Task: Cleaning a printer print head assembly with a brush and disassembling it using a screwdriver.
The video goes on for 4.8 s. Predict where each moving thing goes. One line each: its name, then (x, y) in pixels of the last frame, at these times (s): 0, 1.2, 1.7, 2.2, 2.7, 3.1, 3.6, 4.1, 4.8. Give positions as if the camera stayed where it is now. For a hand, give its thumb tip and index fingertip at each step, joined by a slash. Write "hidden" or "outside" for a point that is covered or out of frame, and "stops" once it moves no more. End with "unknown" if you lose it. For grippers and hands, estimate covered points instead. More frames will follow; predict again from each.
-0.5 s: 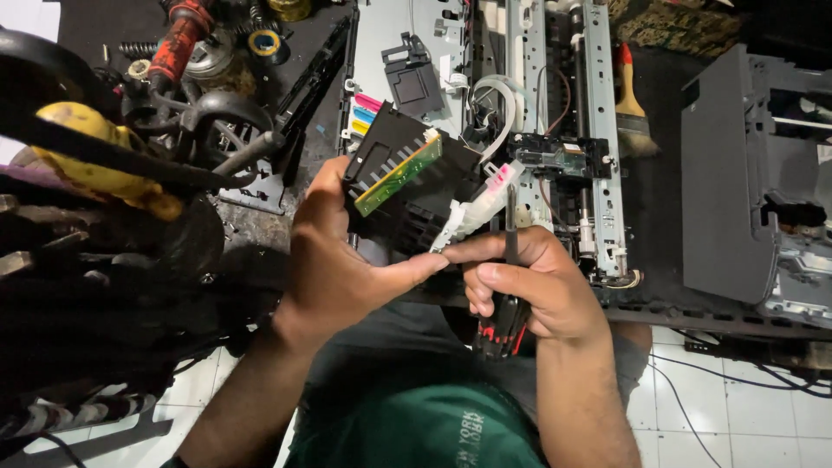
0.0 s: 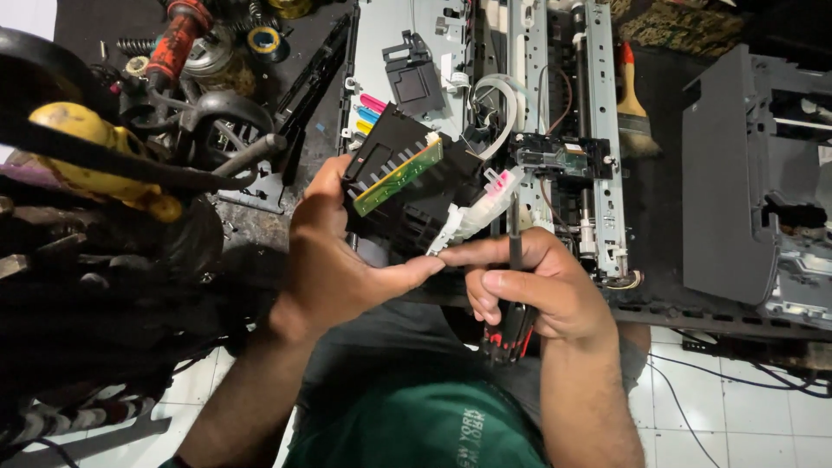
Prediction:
black print head assembly with green circuit board: (411, 182) (405, 173) (401, 172) (395, 176) (391, 180) (393, 180) (394, 182) (395, 177) (400, 181)
black and red multi-bit screwdriver: (512, 302) (514, 313) (503, 325) (520, 376) (504, 339) (499, 316) (502, 318) (516, 311) (538, 299)
left hand: (437, 256)/(360, 158) (431, 252)/(336, 147) (432, 250)/(360, 150) (421, 241)/(349, 159) (415, 247)/(328, 154) (418, 252)/(345, 161) (416, 253)/(343, 160) (419, 257)/(335, 159) (421, 257)/(335, 162)
right hand: (486, 280)/(446, 254) (482, 295)/(436, 244) (486, 296)/(434, 247) (510, 336)/(469, 322) (493, 382)/(493, 301) (494, 355)/(484, 284) (498, 352)/(484, 282) (513, 356)/(540, 294) (542, 352)/(576, 292)

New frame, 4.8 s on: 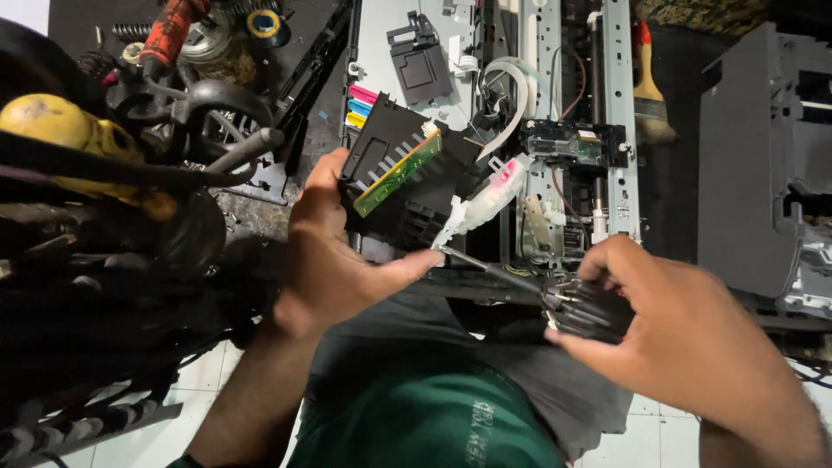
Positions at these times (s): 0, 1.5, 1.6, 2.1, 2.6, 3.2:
black and red multi-bit screwdriver: (553, 294) (555, 265) (551, 279) (562, 280) (557, 273) (552, 284)
right hand: (557, 348)/(592, 287) (579, 299)/(571, 246) (570, 322)/(564, 259) (579, 319)/(570, 260) (576, 321)/(567, 245) (556, 351)/(579, 268)

